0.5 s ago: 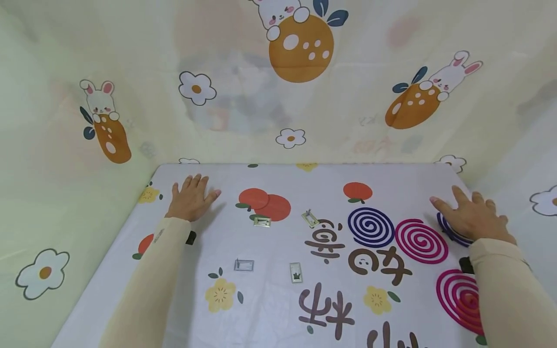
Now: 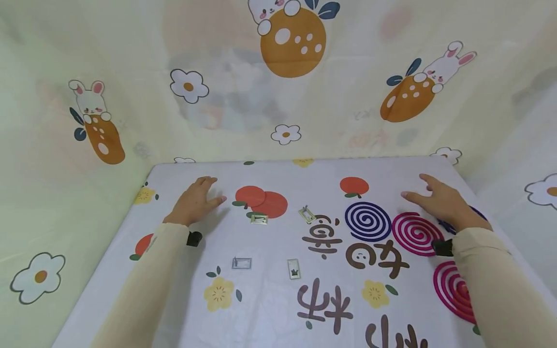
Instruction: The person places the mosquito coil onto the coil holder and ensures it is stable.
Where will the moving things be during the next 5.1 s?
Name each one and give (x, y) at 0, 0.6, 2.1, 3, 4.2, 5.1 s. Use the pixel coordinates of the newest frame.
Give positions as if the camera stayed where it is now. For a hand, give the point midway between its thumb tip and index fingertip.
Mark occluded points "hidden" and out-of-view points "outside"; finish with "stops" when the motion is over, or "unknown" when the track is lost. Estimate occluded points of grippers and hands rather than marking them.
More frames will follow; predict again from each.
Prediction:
purple mosquito coil: (368, 221) (368, 221) (360, 223) (353, 235) (348, 242) (349, 242)
small metal coil holder: (294, 269) (294, 269) (307, 280) (314, 273) (321, 270) (325, 265)
left hand: (232, 189) (277, 228) (313, 277) (321, 272) (324, 268) (329, 265)
right hand: (418, 184) (387, 204) (373, 213) (366, 222) (363, 227) (364, 227)

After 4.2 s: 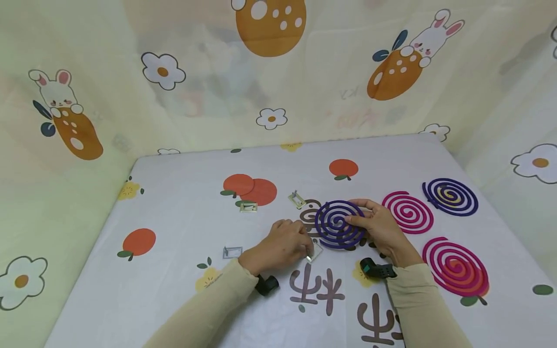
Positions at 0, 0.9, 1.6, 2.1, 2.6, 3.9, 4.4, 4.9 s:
purple mosquito coil: (339, 224) (340, 224) (335, 228) (331, 233) (328, 238) (323, 243) stops
left hand: (316, 251) (320, 248) (318, 261) (321, 264) unknown
right hand: (354, 209) (354, 209) (349, 212) (342, 216) (336, 219) (332, 223) stops

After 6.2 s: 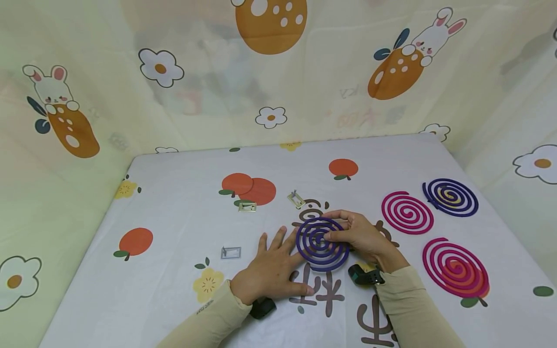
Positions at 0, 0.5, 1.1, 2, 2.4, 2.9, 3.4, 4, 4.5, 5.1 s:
purple mosquito coil: (322, 244) (322, 244) (322, 243) (323, 243) (324, 240) (326, 242) (327, 241) (332, 225) (336, 213) (340, 204)
right hand: (331, 226) (331, 227) (330, 227) (336, 229) (340, 227) (341, 227) (342, 226) (349, 212) (352, 202) (356, 194)

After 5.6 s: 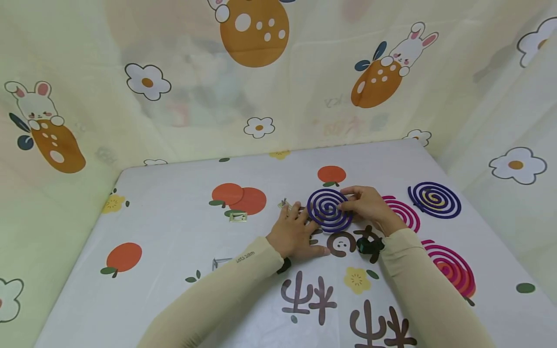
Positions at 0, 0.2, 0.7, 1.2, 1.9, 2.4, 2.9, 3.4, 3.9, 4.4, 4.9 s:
small metal coil holder: (285, 206) (285, 206) (285, 206) (286, 207) (287, 208) (292, 216) (297, 226) (307, 241) (313, 250) (322, 259) (329, 263)
right hand: (345, 199) (346, 199) (347, 198) (348, 198) (374, 191) (397, 197) (408, 207) (412, 212) (410, 218) stops

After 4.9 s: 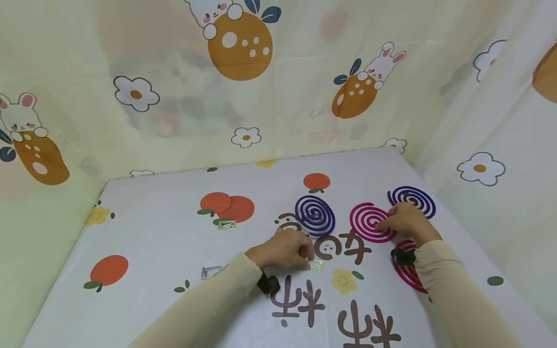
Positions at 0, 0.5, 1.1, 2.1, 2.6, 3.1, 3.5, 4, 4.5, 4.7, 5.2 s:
pink mosquito coil: (373, 223) (372, 223) (371, 226) (367, 231) (365, 232) (359, 239) (348, 246) (339, 253) (332, 257) (331, 259) (329, 260)
small metal coil holder: (316, 265) (319, 265) (322, 264) (324, 264) (326, 264) (328, 265) (327, 265) hidden hidden hidden hidden
left hand: (318, 261) (321, 262) (324, 263) (323, 262) (323, 274) (326, 277) (328, 279) (329, 279) stops
right hand: (388, 222) (389, 222) (387, 222) (381, 220) (379, 220) (373, 226) (362, 233) (352, 237) (346, 240) (344, 241) (341, 242)

